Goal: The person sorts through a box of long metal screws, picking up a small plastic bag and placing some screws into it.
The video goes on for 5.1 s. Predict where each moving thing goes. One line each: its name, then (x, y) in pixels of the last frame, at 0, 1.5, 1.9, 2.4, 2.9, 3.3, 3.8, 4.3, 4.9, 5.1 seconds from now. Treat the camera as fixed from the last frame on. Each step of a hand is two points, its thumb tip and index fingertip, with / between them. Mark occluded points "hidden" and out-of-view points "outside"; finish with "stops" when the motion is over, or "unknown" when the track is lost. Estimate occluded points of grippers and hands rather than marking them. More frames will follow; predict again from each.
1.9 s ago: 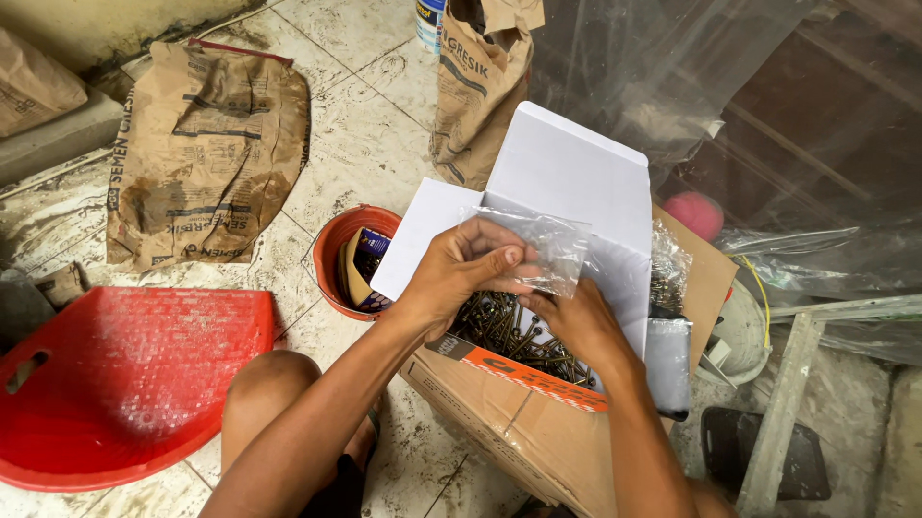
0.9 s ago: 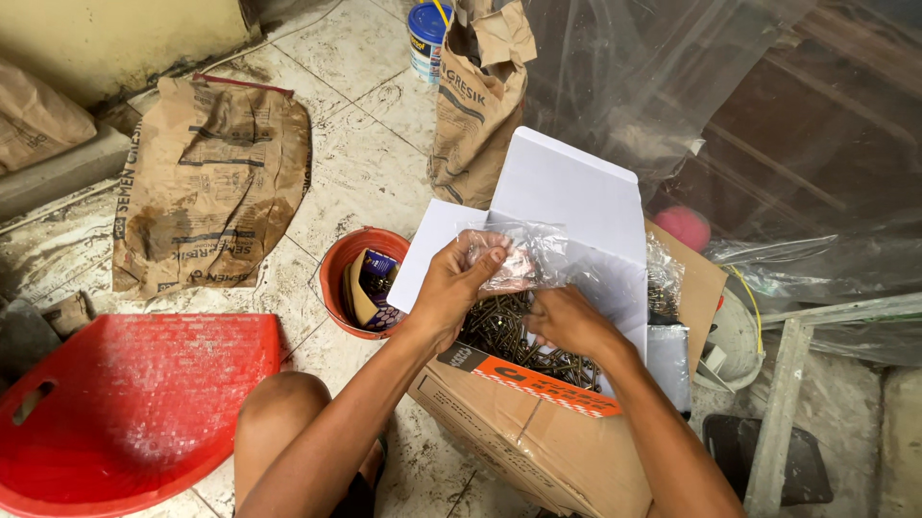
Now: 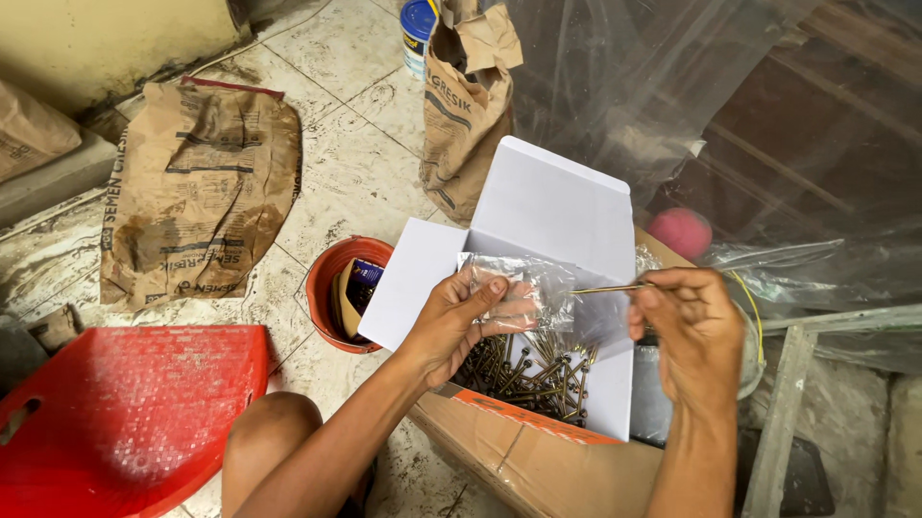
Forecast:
small clear plastic bag: (517, 292) (511, 275) (524, 277) (515, 276) (517, 279) (529, 288) (552, 308) (554, 313) (535, 286) (536, 296)
long brass screw: (611, 289) (496, 282) (486, 286) (474, 279) hidden hidden hidden hidden hidden hidden
long brass screw: hidden hidden hidden hidden hidden (642, 289) (585, 318) hidden hidden hidden
left hand: (502, 283)/(508, 289) (490, 292)/(516, 257) (496, 280)/(525, 258) (491, 272)/(512, 249) (492, 273)/(517, 252) (496, 283)/(527, 260) (517, 306)/(547, 279) (522, 318)/(555, 294) (502, 293)/(520, 269) (513, 300)/(527, 253)
right hand: (645, 292)/(657, 277) (537, 333)/(536, 332) (506, 344)/(500, 334) (509, 358)/(506, 346) (511, 342)/(508, 343) (666, 290)/(680, 272) (606, 307)/(615, 293) (618, 300)/(598, 279) (533, 340)/(532, 336) (499, 365)/(494, 339)

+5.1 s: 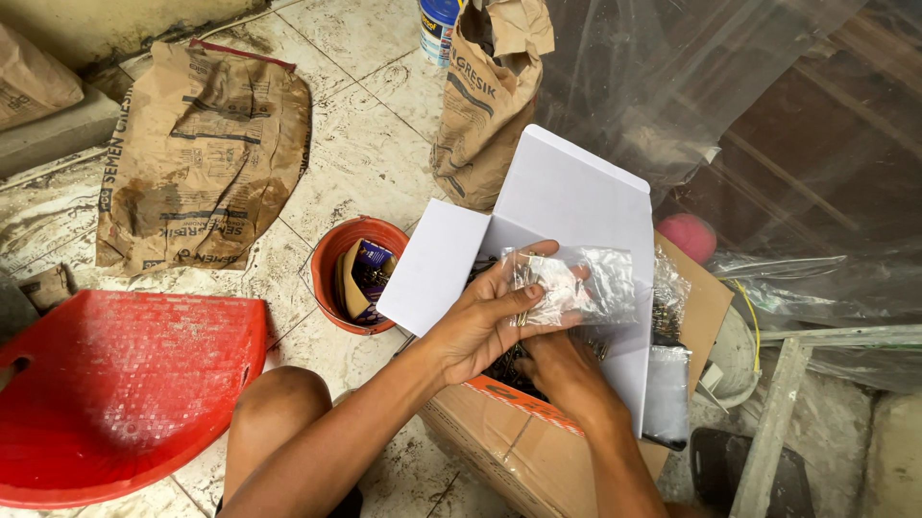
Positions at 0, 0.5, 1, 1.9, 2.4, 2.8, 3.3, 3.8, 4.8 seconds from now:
small clear plastic bag: (568, 288) (563, 291) (575, 302) (558, 267) (565, 282) (563, 280) (566, 289) (570, 296) (572, 306)
long brass screw: hidden hidden hidden hidden hidden hidden hidden (668, 282) (587, 310)
left hand: (547, 290)/(559, 244) (534, 280)/(556, 251) (548, 298)/(567, 270) (527, 277)/(559, 251) (541, 287)/(560, 246) (540, 286)/(557, 249) (535, 290)/(558, 250) (538, 298)/(557, 267) (547, 306)/(566, 275)
right hand: (514, 356)/(509, 330) (619, 316)/(621, 280) (639, 289)/(653, 278) (615, 306)/(614, 296) (512, 353)/(504, 321) (512, 355)/(511, 343) (640, 299)/(647, 265) (695, 296)/(692, 279) (617, 316)/(616, 285)

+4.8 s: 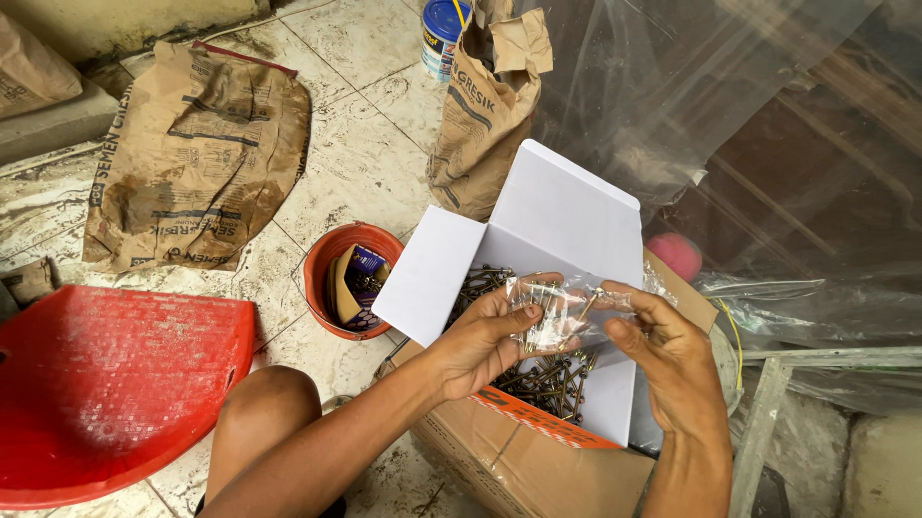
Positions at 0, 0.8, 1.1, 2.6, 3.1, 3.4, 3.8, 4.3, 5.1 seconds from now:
small clear plastic bag: (566, 312) (563, 305) (579, 331) (576, 320) (583, 329) (582, 332) (563, 318) (555, 321) (570, 326)
left hand: (543, 311)/(562, 282) (531, 301)/(549, 277) (544, 308)/(559, 305) (534, 307)/(565, 291) (551, 321)/(580, 301) (551, 320)/(576, 306) (525, 301)/(527, 263) (511, 339)/(521, 329) (560, 330)/(547, 309)
right hand: (610, 323)/(608, 293) (515, 347)/(512, 344) (539, 341)/(534, 333) (677, 316)/(643, 280) (620, 318)/(669, 265) (622, 313)/(666, 260) (600, 311)/(621, 265) (577, 319)/(582, 273) (679, 384)/(691, 384)

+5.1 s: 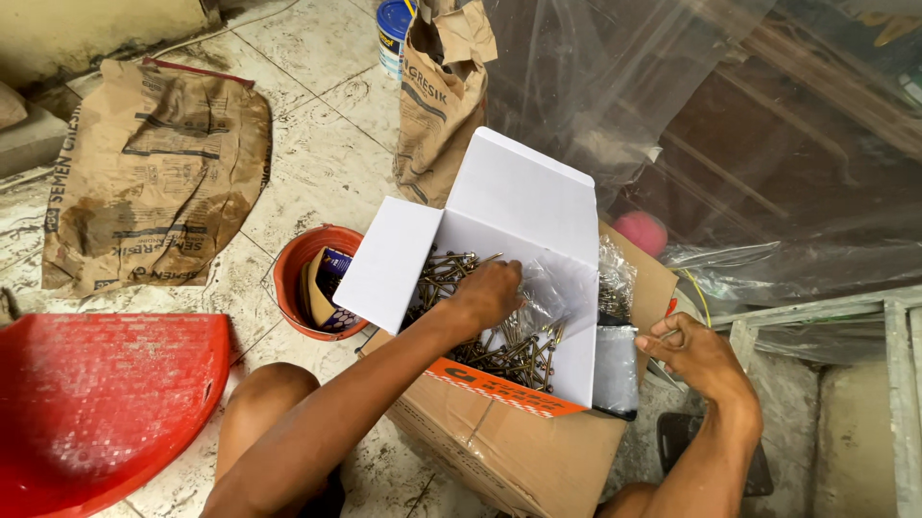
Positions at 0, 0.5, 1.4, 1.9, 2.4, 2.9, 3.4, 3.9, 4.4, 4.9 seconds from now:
small clear plastic bag: (536, 299) (546, 297) (546, 289) (548, 296) (536, 280) stops
small clear plastic bag: hidden hidden hidden hidden (627, 347) (623, 347) (635, 322) (546, 288) (529, 276) (523, 266)
left hand: (525, 303)/(513, 285) (535, 284)/(535, 278) (539, 329)/(523, 259) (525, 318)/(518, 276) (624, 486)/(713, 424) (542, 319)/(582, 306) (570, 322)/(578, 274) (525, 297)/(522, 295) (514, 268)/(505, 269) (507, 258)/(501, 267)
right hand: (639, 341)/(651, 341) (572, 293)/(598, 281) (553, 280)/(566, 272) (631, 342)/(659, 319) (663, 333)/(645, 329) (648, 335)/(638, 333) (663, 313)/(666, 305) (576, 298)/(583, 283) (573, 281)/(597, 261) (558, 290)/(576, 274)

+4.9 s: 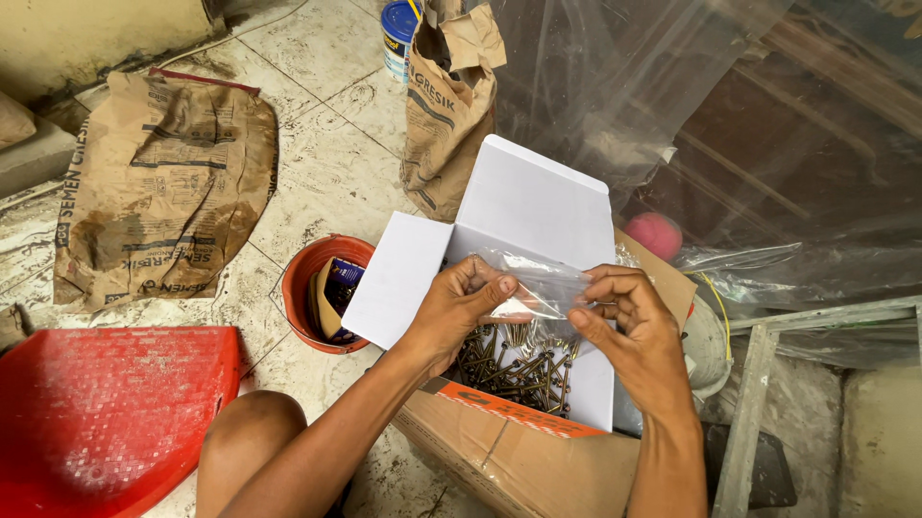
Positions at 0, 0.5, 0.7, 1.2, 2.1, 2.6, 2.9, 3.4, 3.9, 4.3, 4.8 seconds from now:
small clear plastic bag: (534, 286) (526, 287) (523, 283) (521, 277) (524, 281) (536, 291) (530, 284) (540, 299) (550, 309) (558, 303) (546, 288)
long brass screw: hidden hidden hidden hidden hidden hidden hidden (648, 298) (591, 321) (537, 297) (508, 290)
left hand: (517, 279)/(512, 288) (509, 275)/(506, 288) (506, 270)/(503, 284) (509, 272)/(504, 281) (506, 268)/(505, 273) (510, 274)/(508, 283) (503, 273)/(490, 287) (518, 290)/(507, 299) (530, 305)/(541, 303) (530, 308)/(547, 300) (523, 304)/(531, 257)
right hand: (573, 312)/(592, 295) (572, 294)/(597, 279) (568, 295)/(592, 279) (569, 292)/(587, 277) (588, 287)/(580, 301) (541, 381)/(542, 354) (582, 368)/(578, 334) (664, 293)/(693, 281) (604, 290)/(616, 276) (617, 298)/(631, 265) (598, 323)/(592, 325)

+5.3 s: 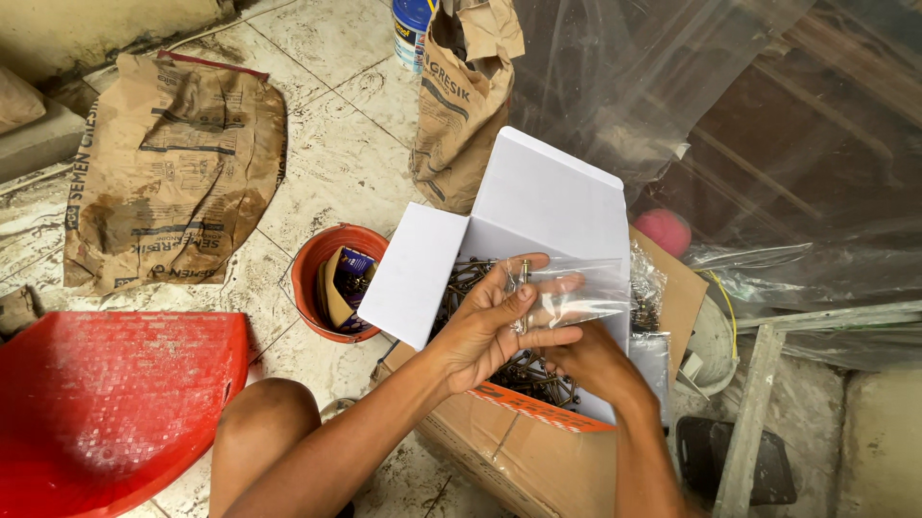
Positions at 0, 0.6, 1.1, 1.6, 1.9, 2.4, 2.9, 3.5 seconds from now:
small clear plastic bag: (565, 292) (587, 312) (594, 321) (563, 283) (564, 290) (579, 302) (569, 293) (552, 279)
long brass screw: (521, 294) (540, 310) (548, 321) hidden hidden hidden hidden hidden
long brass screw: hidden (705, 302) (612, 331) hidden hidden hidden hidden hidden
left hand: (534, 289)/(546, 258) (550, 305)/(568, 279) (557, 322)/(586, 303) (531, 296)/(565, 270) (534, 296)/(573, 267) (544, 300)/(575, 273) (539, 294)/(565, 267) (523, 280)/(553, 253)
right hand: (545, 345)/(542, 340) (740, 302)/(766, 303) (638, 315)/(644, 303) (621, 314)/(617, 298) (508, 353)/(508, 330) (497, 359)/(495, 342) (514, 383)/(505, 381) (578, 339)/(561, 328)

